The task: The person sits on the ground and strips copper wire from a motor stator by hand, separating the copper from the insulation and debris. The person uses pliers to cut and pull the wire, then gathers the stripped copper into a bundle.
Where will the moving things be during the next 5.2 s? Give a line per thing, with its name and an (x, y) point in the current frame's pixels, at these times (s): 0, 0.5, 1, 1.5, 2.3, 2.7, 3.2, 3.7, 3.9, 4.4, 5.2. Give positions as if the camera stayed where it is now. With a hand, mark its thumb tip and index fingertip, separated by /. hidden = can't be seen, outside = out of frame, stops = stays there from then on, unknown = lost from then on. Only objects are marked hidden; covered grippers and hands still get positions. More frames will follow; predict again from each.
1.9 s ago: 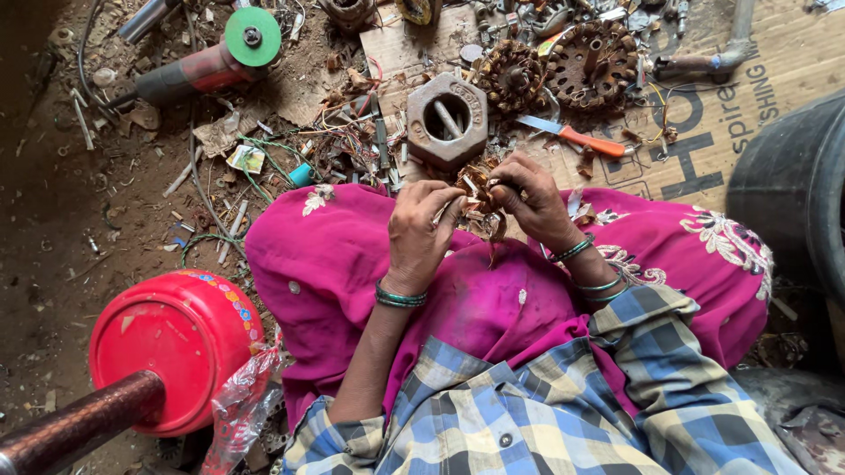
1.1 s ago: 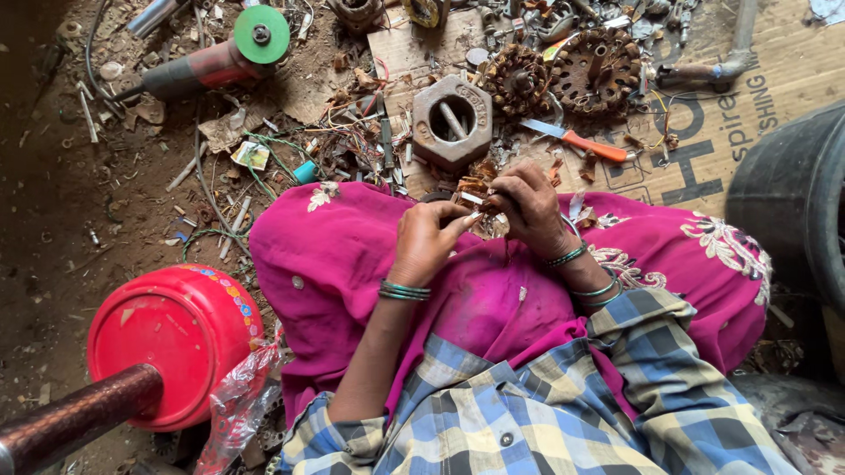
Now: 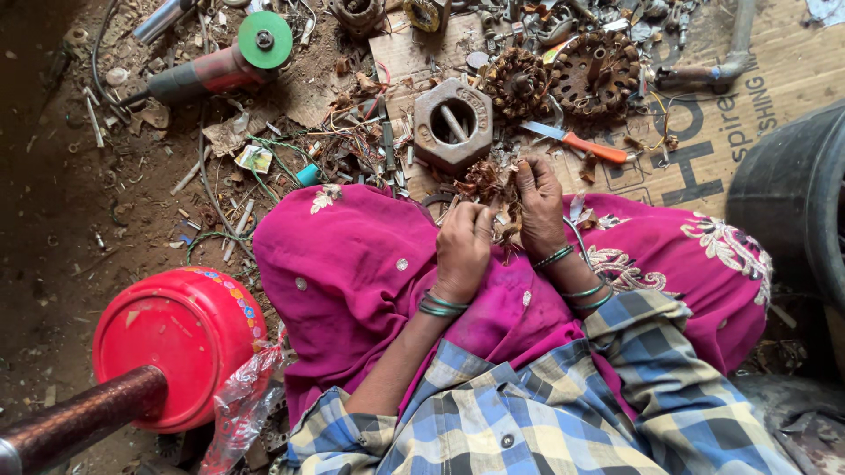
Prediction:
tangled copper wire bundle: (491, 193) (478, 195) (492, 192) (485, 196) (489, 191) (479, 203) (476, 210) (471, 218) (470, 206) (539, 173) (448, 187)
left hand: (485, 210)/(484, 213) (489, 221)/(501, 221) (465, 200)/(466, 195) (435, 189)/(420, 163) (477, 219)/(475, 218) (468, 213)/(458, 215) (470, 222)/(469, 231) (462, 229)/(456, 239) (453, 226)/(453, 237) (408, 198)/(397, 177) (423, 181)/(411, 172)
right hand: (522, 163)/(514, 164) (506, 174)/(501, 176) (520, 165)/(510, 163) (502, 187)/(502, 182) (500, 185)/(504, 177) (486, 206)/(493, 193) (492, 209)/(491, 197) (486, 214)/(483, 202) (493, 203)/(494, 193) (561, 133)/(544, 131) (494, 187)/(488, 150)

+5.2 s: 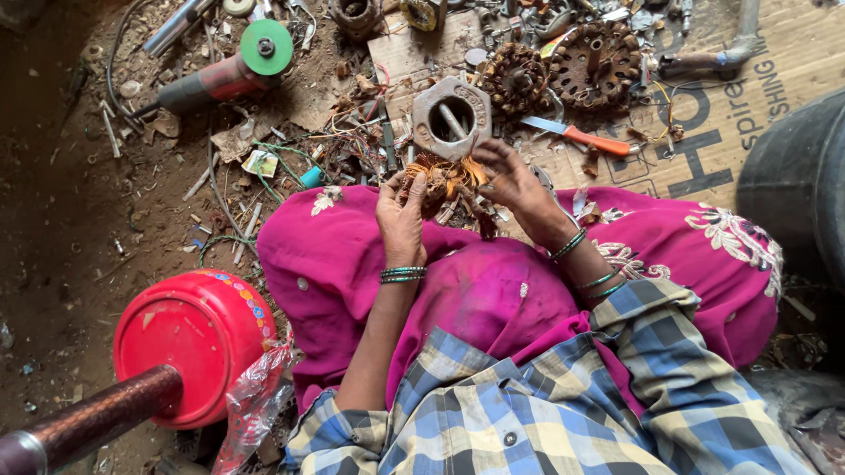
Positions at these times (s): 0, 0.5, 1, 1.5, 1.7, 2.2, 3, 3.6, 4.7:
tangled copper wire bundle: (446, 182) (452, 178) (444, 189) (448, 204) (459, 198) (459, 198) (523, 196) (480, 198) (487, 201)
left hand: (421, 177)/(410, 169) (441, 201)/(426, 157) (429, 196)/(411, 162) (448, 201)/(436, 179) (448, 200)/(432, 185) (455, 205)/(432, 168) (505, 215)/(493, 211) (482, 213)/(486, 225) (477, 208)/(480, 219)
right hand: (490, 180)/(486, 144) (474, 187)/(470, 174) (466, 214)/(464, 192) (463, 201)/(463, 189) (489, 178)/(487, 175) (478, 190)/(484, 182) (540, 143)/(531, 146) (493, 184)/(485, 182) (676, 93)/(660, 93)

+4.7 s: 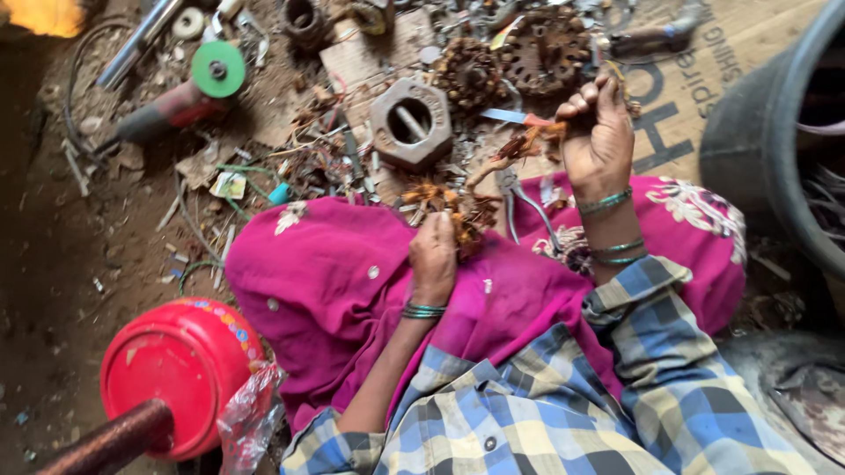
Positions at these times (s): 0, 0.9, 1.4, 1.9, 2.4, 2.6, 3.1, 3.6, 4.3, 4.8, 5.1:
tangled copper wire bundle: (452, 207) (406, 187) (433, 198) (460, 191) (493, 204) (471, 193) (495, 213) (495, 209) (503, 201) (492, 191) (475, 204)
left hand: (442, 216)/(448, 226) (402, 202)/(400, 193) (429, 215)/(420, 200) (456, 205)/(441, 207) (485, 213)/(470, 218) (455, 200)/(453, 206) (446, 196)/(459, 202) (483, 207)/(478, 215) (509, 220)/(492, 223) (451, 196)/(461, 203) (444, 199)/(455, 216)
right hand: (616, 80)/(602, 82) (583, 87)/(630, 30) (427, 205)/(426, 167) (489, 142)/(468, 157) (523, 127)/(508, 137) (513, 135)/(499, 154) (427, 229)/(435, 238) (530, 120)/(519, 144) (524, 118)/(518, 136) (471, 196)/(464, 194) (511, 130)/(491, 139)

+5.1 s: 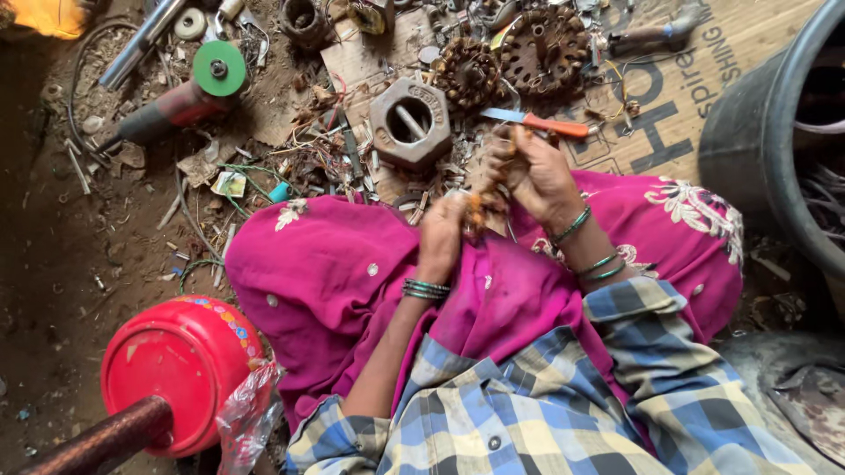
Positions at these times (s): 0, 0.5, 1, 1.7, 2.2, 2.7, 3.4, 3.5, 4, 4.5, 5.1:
tangled copper wire bundle: (486, 195) (435, 196) (465, 185) (445, 203) (504, 175) (549, 233) (463, 174) (460, 173) (463, 166) (512, 162) (436, 179)
left hand: (455, 189)/(465, 207) (411, 174)/(424, 198) (438, 174)/(445, 200) (421, 186)/(433, 205) (486, 189)/(477, 205) (528, 238)/(526, 238) (446, 202)/(437, 216) (444, 199)/(434, 215) (463, 205)/(446, 215) (509, 200)/(515, 220) (405, 166)/(422, 161)
right hand: (524, 120)/(504, 129) (449, 199)/(427, 168) (474, 167)/(469, 160) (450, 215)/(442, 182) (520, 119)/(509, 128) (594, 56)/(575, 66) (668, 58)/(682, 23) (641, 69)/(650, 31) (489, 137)/(474, 132) (531, 115)/(526, 113) (471, 158)/(458, 162)

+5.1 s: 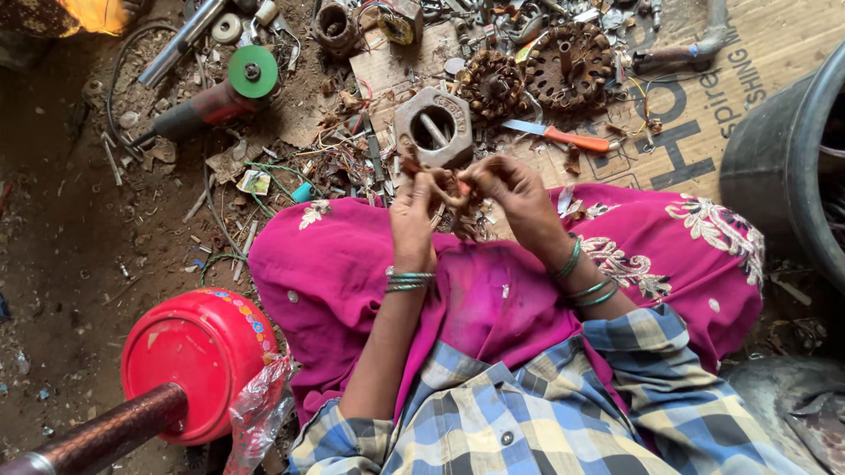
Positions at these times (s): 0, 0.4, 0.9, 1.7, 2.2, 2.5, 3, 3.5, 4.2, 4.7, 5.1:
tangled copper wire bundle: (452, 189) (455, 197) (436, 193) (433, 188) (462, 176) (476, 170) (482, 177) (476, 178) (485, 180) (468, 174) (480, 194)
left hand: (422, 174)/(439, 171) (412, 143)/(422, 165) (392, 125)/(400, 151) (362, 144)/(384, 162) (428, 157)/(382, 137) (461, 189)/(444, 161) (460, 179)/(449, 160) (432, 164)/(444, 175) (458, 189)/(449, 173) (455, 197)/(425, 141) (468, 200)/(467, 171)
right hand: (487, 170)/(474, 173) (531, 143)/(508, 165) (447, 218)/(446, 237) (458, 192)/(447, 175) (487, 175)/(480, 163) (498, 167)/(486, 156) (481, 193)/(466, 183) (485, 205)/(472, 174) (536, 136)/(495, 177) (507, 167)/(496, 160) (497, 174)/(492, 173)

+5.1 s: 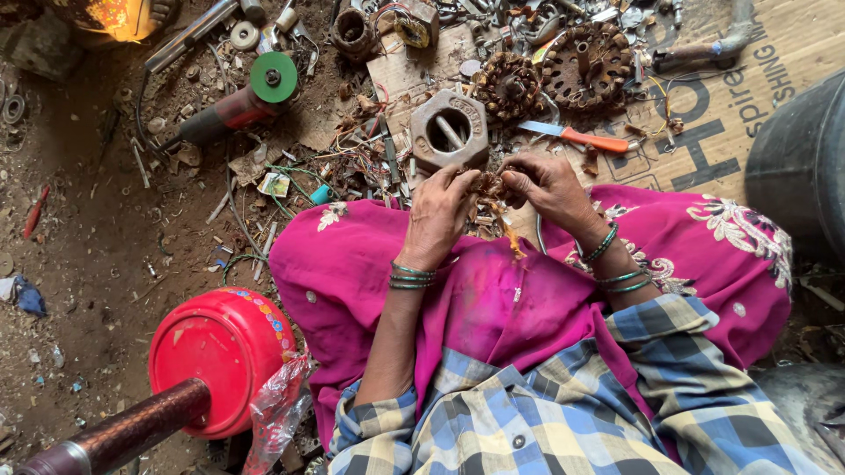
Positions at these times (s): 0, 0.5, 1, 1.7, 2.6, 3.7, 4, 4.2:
tangled copper wire bundle: (488, 193) (492, 194) (487, 184) (486, 177) (487, 187) (504, 199) (535, 193) (543, 186)
left hand: (476, 200)/(475, 170) (480, 185)/(473, 176) (459, 175)/(457, 167) (482, 190)/(480, 199) (477, 192)/(474, 178) (485, 201)/(486, 204) (481, 205)/(484, 205) (472, 207)/(476, 202)
right hand: (506, 173)/(500, 172) (486, 209)/(490, 177) (514, 152)/(506, 157) (530, 150)/(528, 150) (514, 165)/(515, 164) (542, 137)/(541, 144) (573, 119)/(574, 120) (595, 113)/(595, 114)

